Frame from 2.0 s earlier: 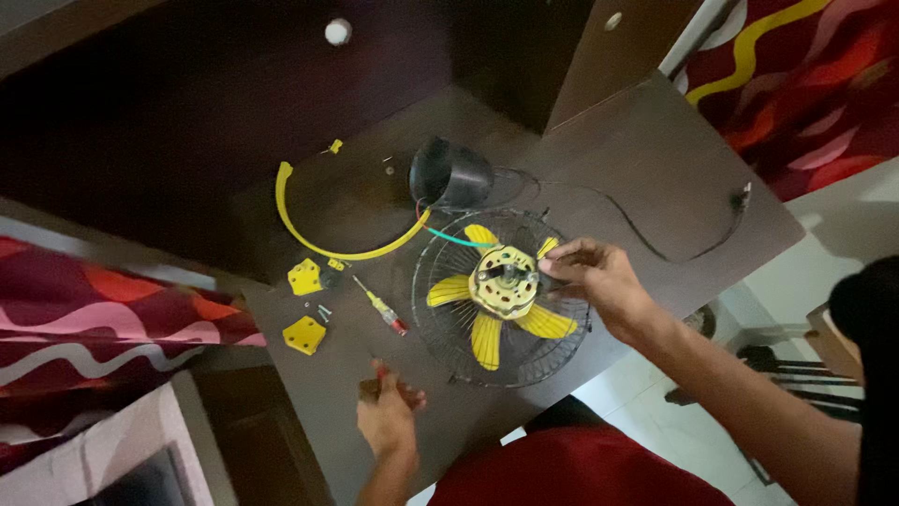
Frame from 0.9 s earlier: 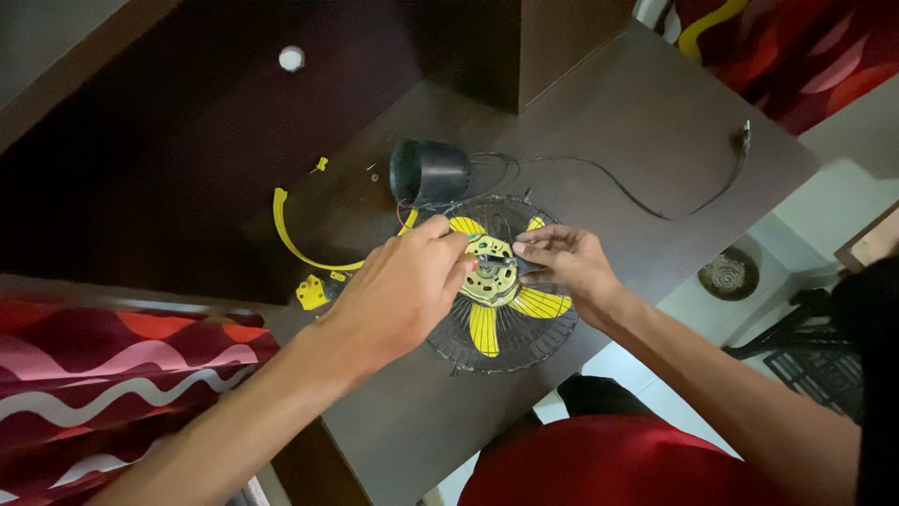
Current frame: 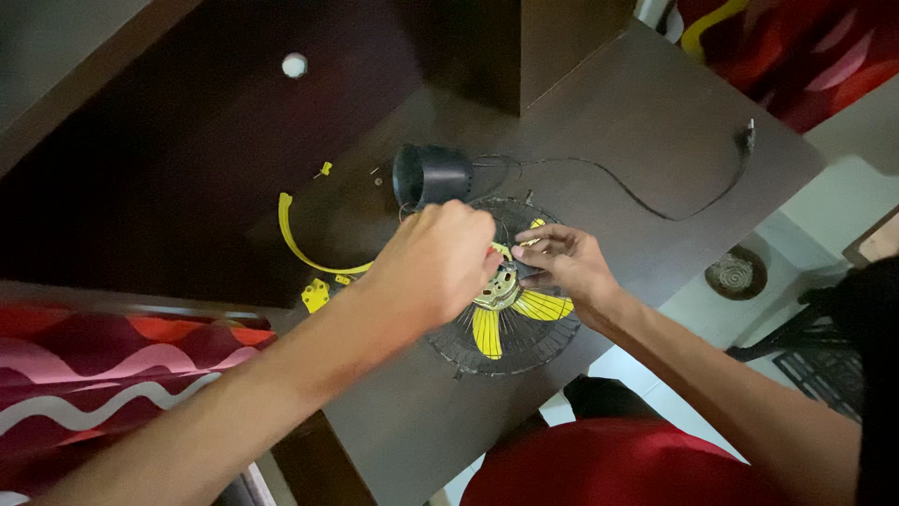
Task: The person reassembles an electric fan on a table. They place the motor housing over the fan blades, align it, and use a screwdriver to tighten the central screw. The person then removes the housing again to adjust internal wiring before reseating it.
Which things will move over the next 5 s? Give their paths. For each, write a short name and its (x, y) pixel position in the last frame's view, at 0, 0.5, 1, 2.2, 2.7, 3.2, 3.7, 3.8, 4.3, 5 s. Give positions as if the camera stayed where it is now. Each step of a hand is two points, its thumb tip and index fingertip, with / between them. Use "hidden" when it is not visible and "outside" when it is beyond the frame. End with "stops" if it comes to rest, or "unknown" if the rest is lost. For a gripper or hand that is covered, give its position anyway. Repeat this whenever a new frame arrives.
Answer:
left hand: (494, 259)/(471, 258) (479, 261)/(473, 261) (486, 251)/(489, 246) (503, 258)/(487, 254) (490, 279)/(494, 273) (506, 274)/(493, 264) (503, 291)/(497, 285) (494, 294)/(500, 290) (477, 303)/(493, 301) (482, 269)/(469, 274)

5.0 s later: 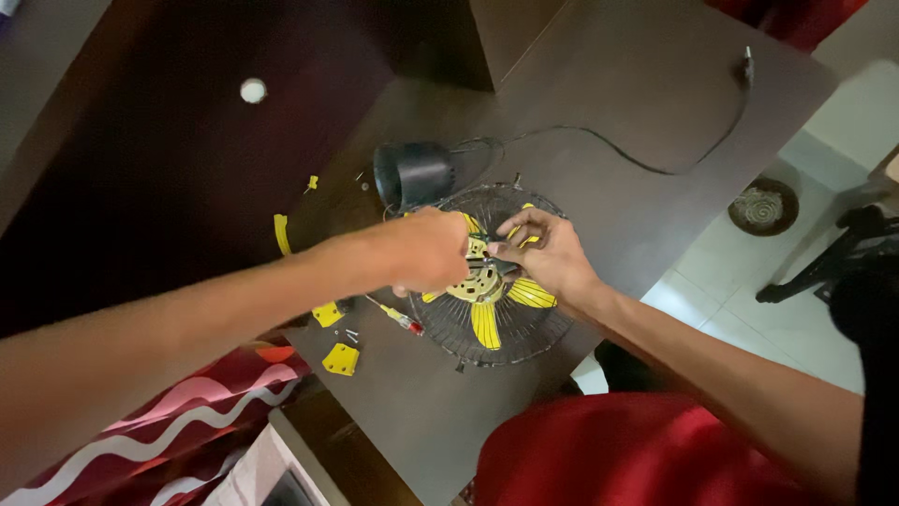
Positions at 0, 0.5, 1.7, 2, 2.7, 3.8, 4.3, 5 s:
orange-handled screwdriver: hidden hidden (457, 293) (427, 323) (416, 312) (439, 264) stops
left hand: (450, 271)/(441, 277) (474, 283)/(466, 268) (455, 300)/(437, 301) (438, 333)/(417, 345) (446, 304)/(437, 321) (474, 274)/(463, 265) (477, 276)/(465, 269) (478, 271)/(463, 272)
right hand: (492, 249)/(500, 237) (497, 250)/(500, 238) (491, 240)/(497, 221) (484, 214)/(487, 198) (492, 227)/(518, 206) (497, 223)/(526, 197) (495, 228)/(522, 197) (496, 205)/(518, 199)

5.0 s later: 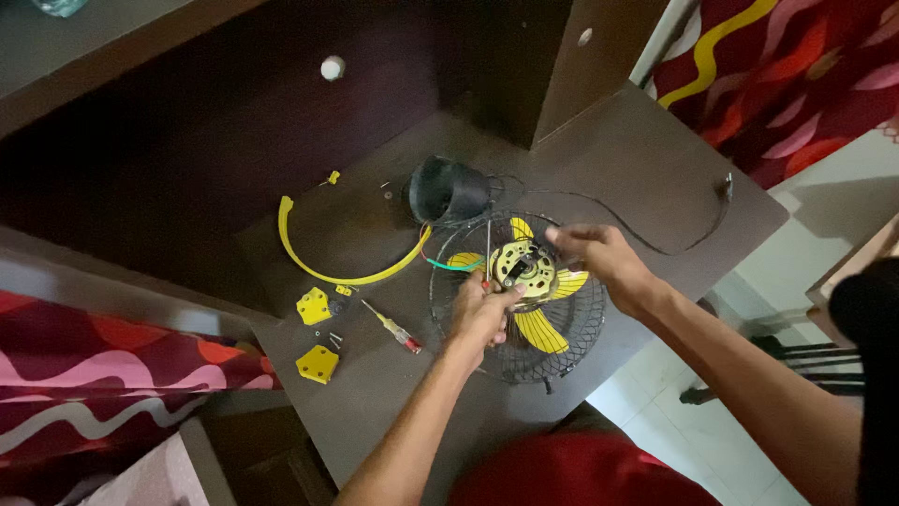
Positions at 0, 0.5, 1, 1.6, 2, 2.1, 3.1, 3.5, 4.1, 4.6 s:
right hand: (552, 234)/(558, 239) (549, 244)/(554, 244) (547, 246)/(558, 236) (543, 247)/(554, 234) (543, 250)/(553, 235) (543, 250)/(553, 232) (543, 251)/(553, 233) (544, 252)/(552, 235) (543, 252)/(551, 235) (547, 171)/(529, 185)

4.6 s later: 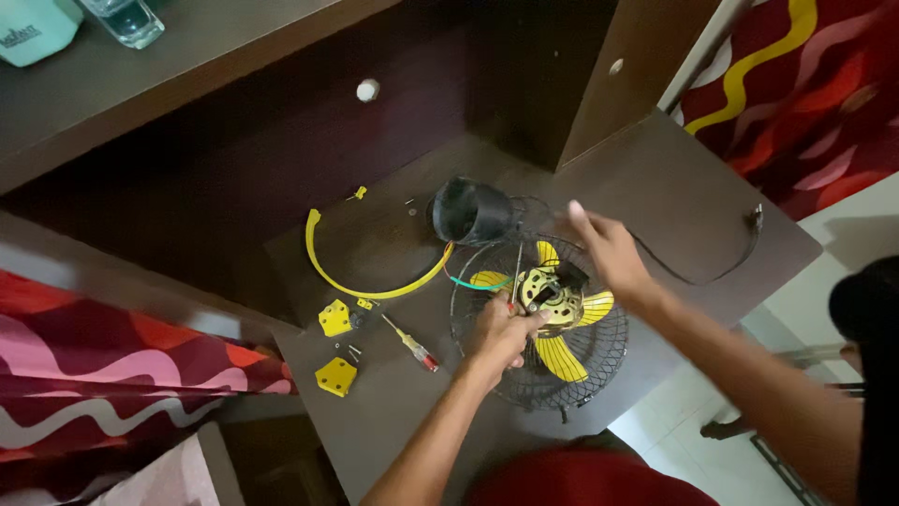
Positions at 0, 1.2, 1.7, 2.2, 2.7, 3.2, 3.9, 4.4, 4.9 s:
fan with yellow blades and wire cage: (541, 316) (539, 302) (541, 307) (532, 293) (532, 293) (532, 293) (544, 298) stops
black motor housing: (472, 212) (472, 212) (472, 212) (472, 212) (475, 189) (467, 152) (581, 153) (563, 209) (565, 256)
orange-handled screwdriver: (514, 290) (518, 293) (522, 294) (417, 384) (386, 447) (384, 392) (482, 271) (495, 276) (494, 272)
left hand: (548, 315)/(533, 304) (551, 308)/(529, 286) (554, 308)/(534, 295) (441, 373)/(436, 389) (411, 434)/(407, 465) (410, 381)/(411, 410) (505, 259)/(507, 252) (518, 275)/(518, 268) (518, 255)/(520, 269)
right hand: (574, 204)/(555, 216) (519, 219)/(503, 242) (526, 216)/(511, 241) (495, 157)/(518, 161) (467, 170)/(490, 175) (487, 141)/(477, 108) (600, 177)/(617, 75) (568, 298)/(570, 187) (581, 338)/(558, 278)

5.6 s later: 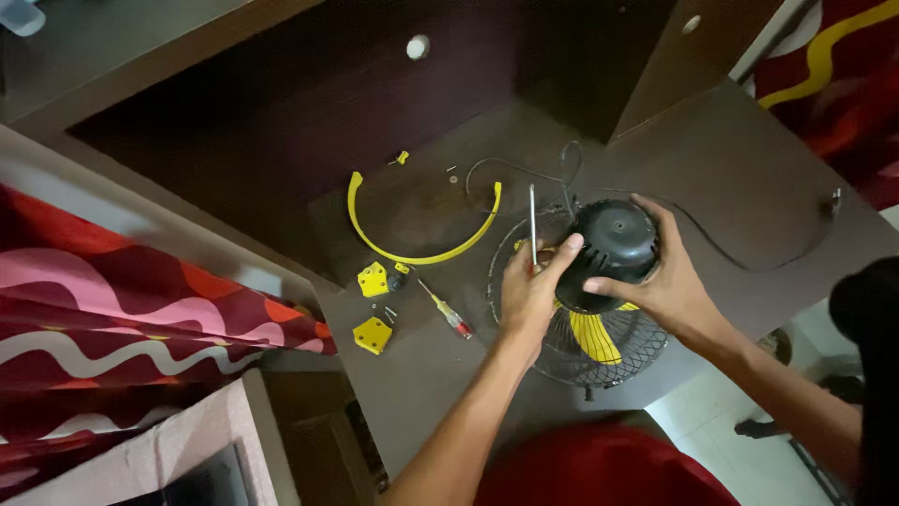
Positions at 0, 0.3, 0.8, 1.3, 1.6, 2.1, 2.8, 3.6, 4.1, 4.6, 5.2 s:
fan with yellow blades and wire cage: (579, 295) (577, 294) (565, 291) (569, 295) (569, 295) (569, 295) (573, 295) (574, 295) (573, 294) (565, 297) (562, 275)
black motor housing: (607, 253) (626, 243) (615, 249) (612, 250) (608, 256) (603, 263) (599, 268) (596, 270) (601, 262) (592, 259) (590, 251)
orange-handled screwdriver: (534, 256) (527, 263) (516, 278) (500, 299) (549, 306) (572, 299) (552, 305) (487, 331) (413, 374) (420, 380) (418, 385)
left hand: (575, 238)/(568, 244) (559, 247)/(556, 255) (541, 292)/(536, 268) (512, 311)/(509, 286) (549, 328)/(532, 278) (569, 317)/(573, 297) (563, 310)/(559, 310) (486, 335)/(483, 325) (430, 379)/(413, 376) (432, 364)/(411, 369) (425, 208)/(426, 206)
right hand: (589, 290)/(633, 202) (638, 250)/(664, 197) (637, 279)/(657, 203) (630, 272)/(654, 211) (621, 283)/(642, 212) (606, 303)/(625, 223) (598, 315)/(610, 227) (586, 307)/(620, 223) (574, 277)/(647, 228) (561, 273)/(639, 224) (562, 274)/(635, 220)

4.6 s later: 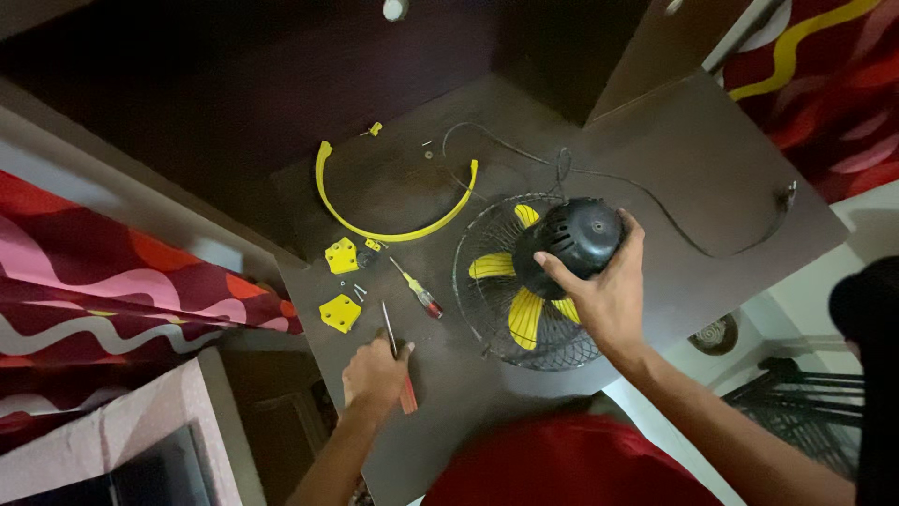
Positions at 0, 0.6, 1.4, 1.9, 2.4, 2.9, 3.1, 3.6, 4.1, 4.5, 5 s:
fan with yellow blades and wire cage: (542, 282) (540, 260) (529, 237) (528, 239) (530, 266) (541, 282) (553, 286) (598, 278) (615, 271) stops
black motor housing: (570, 245) (569, 238) (559, 235) (560, 235) (561, 243) (580, 243) (587, 247) (591, 247) stops
small metal washer: (428, 155) (428, 155) hidden hidden hidden (577, 250) (588, 245) (582, 240) (578, 236) stops
left hand: (409, 347)/(388, 352) (405, 188)/(407, 187) (415, 147)/(409, 143) (416, 154)/(410, 148) (511, 170)/(507, 167) (577, 251)/(570, 247) (588, 247)/(579, 243) (589, 241)/(570, 232) (586, 243)/(570, 234) (579, 238)/(567, 232) (584, 242)/(575, 228)
right hand: (540, 258)/(618, 210) (540, 259)/(614, 206) (529, 263)/(606, 207) (532, 264)/(605, 204) (537, 272)/(610, 208) (553, 284)/(606, 208) (556, 294)/(603, 213) (581, 303)/(593, 200) (595, 299)/(582, 199) stops

